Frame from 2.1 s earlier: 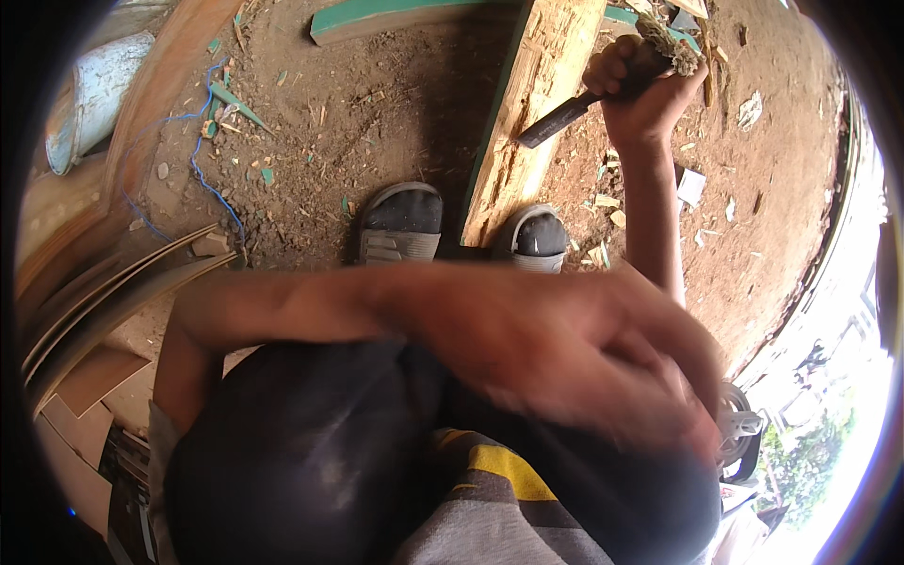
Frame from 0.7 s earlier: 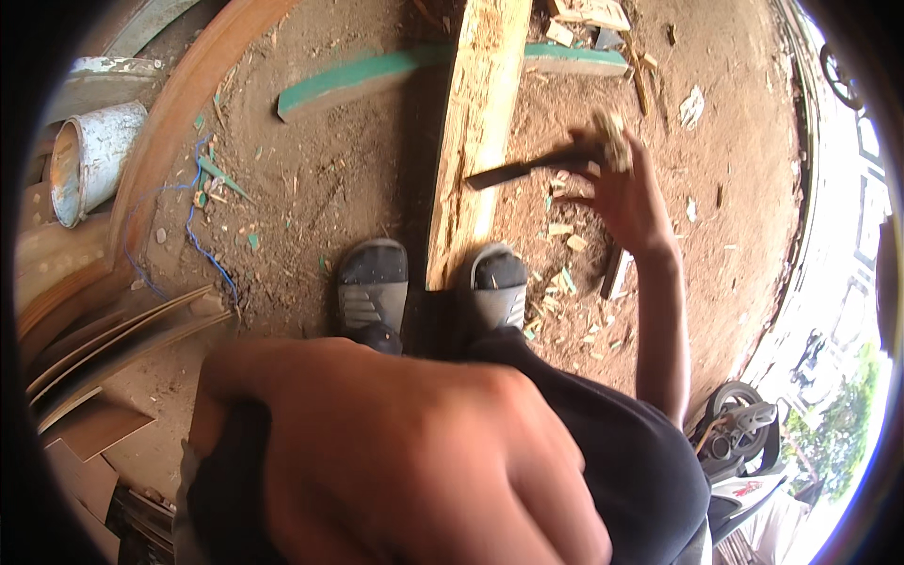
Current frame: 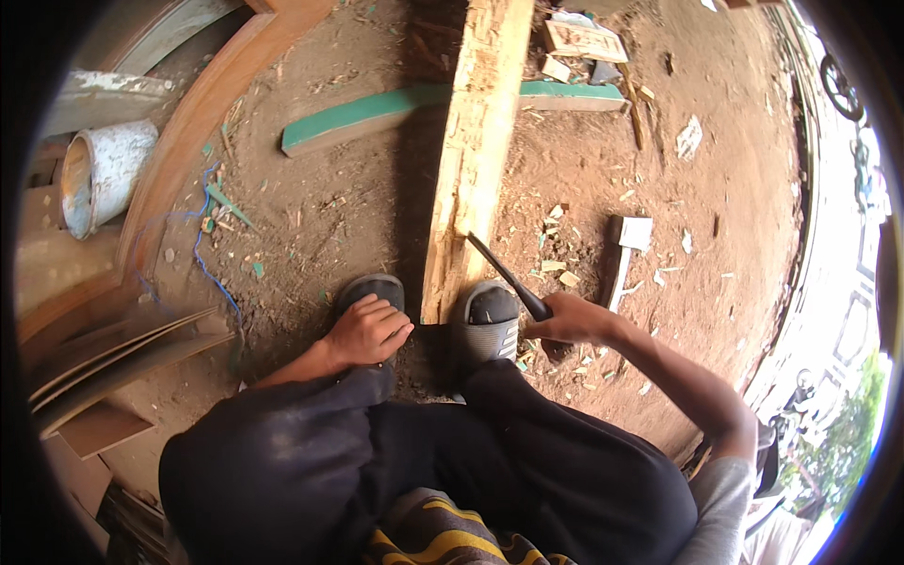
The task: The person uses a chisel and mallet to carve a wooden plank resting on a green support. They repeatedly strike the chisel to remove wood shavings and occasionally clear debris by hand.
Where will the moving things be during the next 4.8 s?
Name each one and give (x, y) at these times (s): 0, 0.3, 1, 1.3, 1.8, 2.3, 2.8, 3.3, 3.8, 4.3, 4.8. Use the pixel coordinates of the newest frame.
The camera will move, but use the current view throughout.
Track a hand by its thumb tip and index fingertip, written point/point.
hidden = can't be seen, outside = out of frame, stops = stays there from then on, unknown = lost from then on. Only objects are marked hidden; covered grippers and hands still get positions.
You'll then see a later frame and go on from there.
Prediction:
chisel with dark blade and frayed wooden handle: (520, 290) (589, 172) (516, 177) (602, 156) (524, 188) (506, 195) (516, 203) (509, 206) (491, 218) (500, 187) (506, 144)
left hand: (409, 331)/(401, 328) (428, 327)/(419, 327) stops
right hand: (526, 335)/(532, 337) (531, 231)/(534, 238) (495, 201)/(499, 218) (544, 161)/(535, 176) (503, 213)/(514, 202) (498, 237)/(501, 196) (507, 240)/(502, 210) (490, 256)/(502, 210) (471, 290)/(473, 256) (481, 255)/(486, 235) (486, 220)/(491, 199)

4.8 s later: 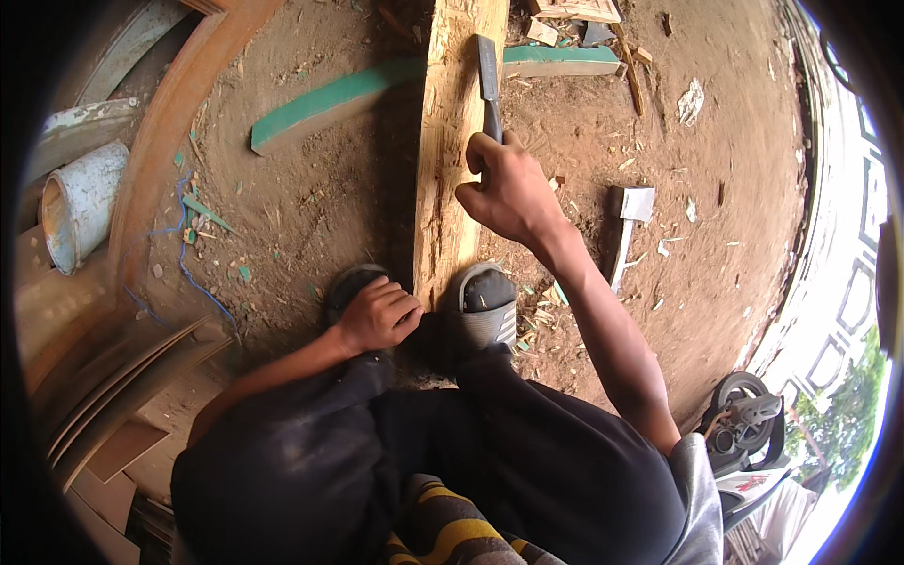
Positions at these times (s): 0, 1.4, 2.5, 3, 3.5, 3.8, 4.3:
chisel with dark blade and frayed wooden handle: (492, 116) (496, 189) stops
small flat pinkish wood offcut: (575, 7) (563, 6) hidden hidden hidden outside hidden
right hand: (474, 202)/(479, 178) (589, 27)/outside outside outside outside outside outside

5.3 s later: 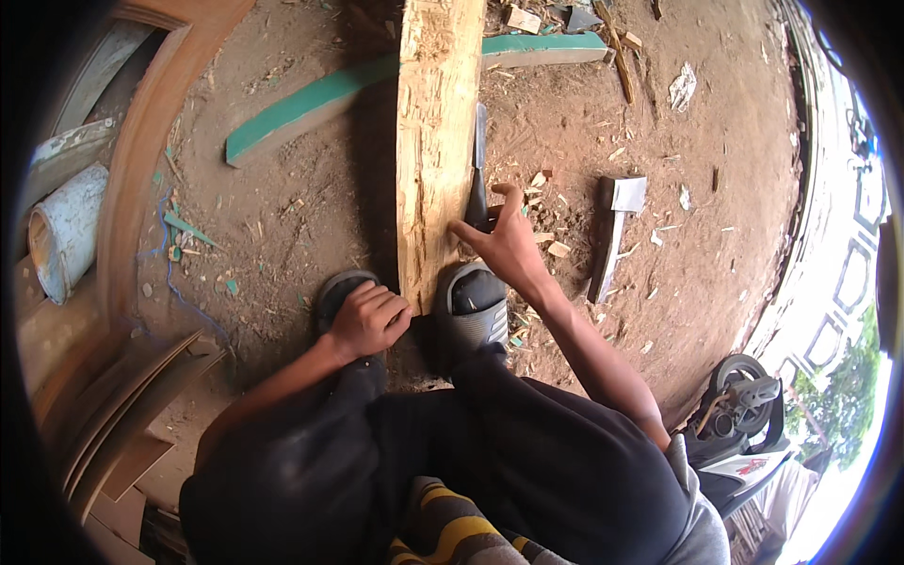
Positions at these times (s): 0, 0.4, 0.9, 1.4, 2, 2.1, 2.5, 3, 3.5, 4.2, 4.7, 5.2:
chisel with dark blade and frayed wooden handle: (477, 184) (505, 177) (468, 167) (537, 57) (442, 124) (446, 149) (481, 159) (458, 206) (440, 222) (454, 169) (462, 126) (458, 169)
right hand: (452, 222)/(490, 186) (525, 206)/(511, 181) (457, 225)/(456, 159) (525, 32)/(518, 32) (408, 56)/(420, 65) (410, 84)/(420, 92) (469, 94)/(484, 116) (448, 124)/(450, 134) (412, 145)/(421, 151) (430, 92)/(432, 101) (455, 67)/(447, 72) (463, 83)/(456, 123)

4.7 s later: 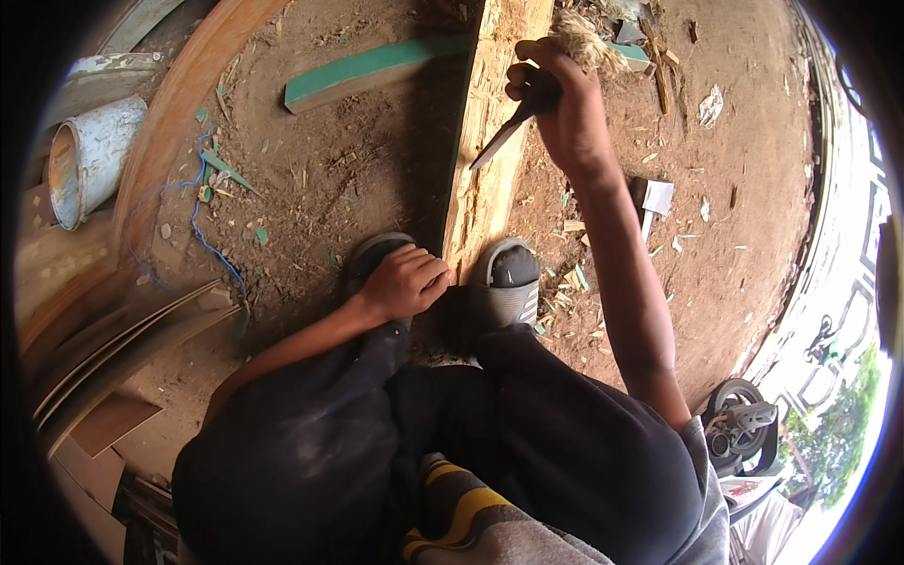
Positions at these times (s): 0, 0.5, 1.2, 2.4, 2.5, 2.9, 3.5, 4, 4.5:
chisel with dark blade and frayed wooden handle: (528, 107) (535, 135) (483, 100) (474, 99) (485, 92) (463, 169) outside outside (658, 63)
small flat pinkish wood offcut: outside outside outside outside outside outside outside outside (621, 13)
right hand: (534, 52)/(525, 56) (558, 59)/(542, 93) (450, 37)/(448, 56) (438, 15)/(446, 27) (461, 10)/(469, 25) (437, 106)/(443, 119) outside outside (658, 48)/(654, 50)

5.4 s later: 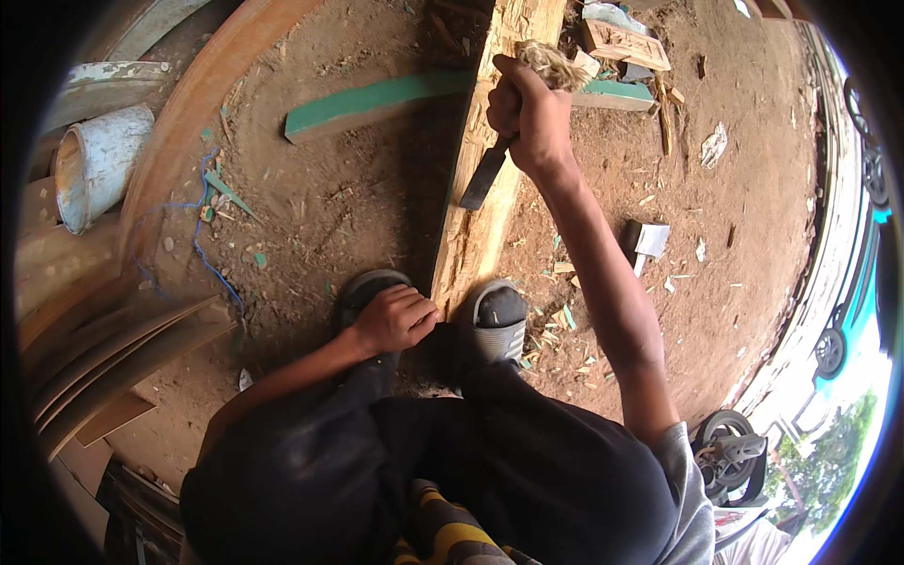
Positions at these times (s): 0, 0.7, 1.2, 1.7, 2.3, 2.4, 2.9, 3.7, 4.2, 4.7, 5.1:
chisel with dark blade and frayed wooden handle: (508, 136) (544, 187) (479, 233) (503, 217) (509, 217) (523, 215) (539, 172) (538, 153) (485, 199) (497, 191) (496, 193)
right hand: (507, 49)/(516, 82) (534, 113)/(537, 134) (471, 165)/(474, 187) (475, 169)/(480, 158) (587, 166)/(499, 167) (597, 162)/(509, 178) (616, 93)/(554, 107) (601, 68)/(530, 77) (443, 147)/(454, 159) (487, 116)/(487, 133) (483, 118)/(484, 138)

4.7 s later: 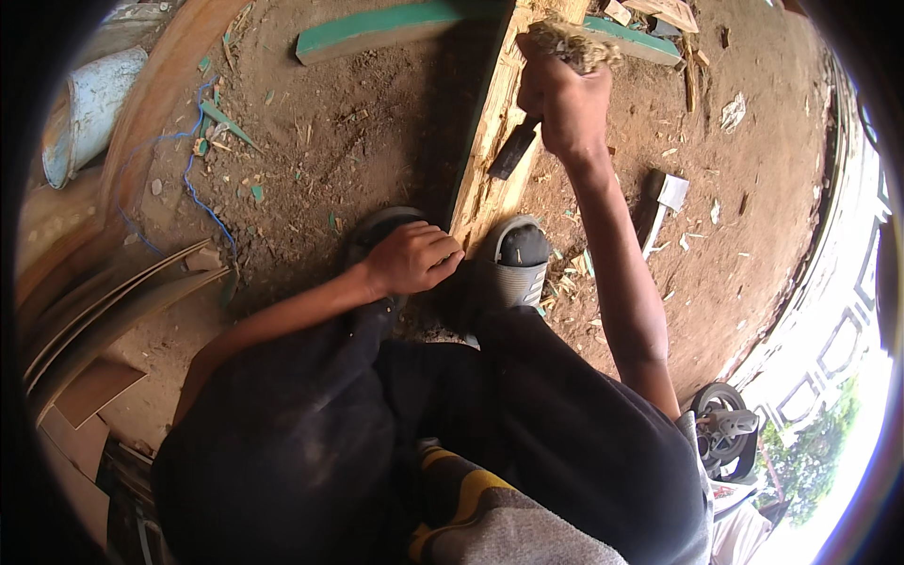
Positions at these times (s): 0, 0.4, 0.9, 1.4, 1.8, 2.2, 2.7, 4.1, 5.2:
chisel with dark blade and frayed wooden handle: (535, 113) (533, 116) (542, 104) (533, 85) (503, 105) (471, 159) (491, 154) (504, 127) (525, 127)
left hand: (457, 256)/(451, 254) (455, 257)/(450, 256) (455, 257)/(451, 253) (456, 257)/(451, 255) (457, 257)/(452, 255) (460, 277)/(451, 274) (460, 322)/(445, 313) (465, 297)/(450, 292) (465, 296)/(451, 291)
right hand: (528, 38)/(529, 53) (523, 39)/(523, 58) (542, 24)/(542, 45) (534, 1)/(537, 24) (480, 39)/(477, 55) (459, 98)/(445, 91) (468, 85)/(471, 86) (483, 51)/(478, 58) (499, 58)/(489, 68)

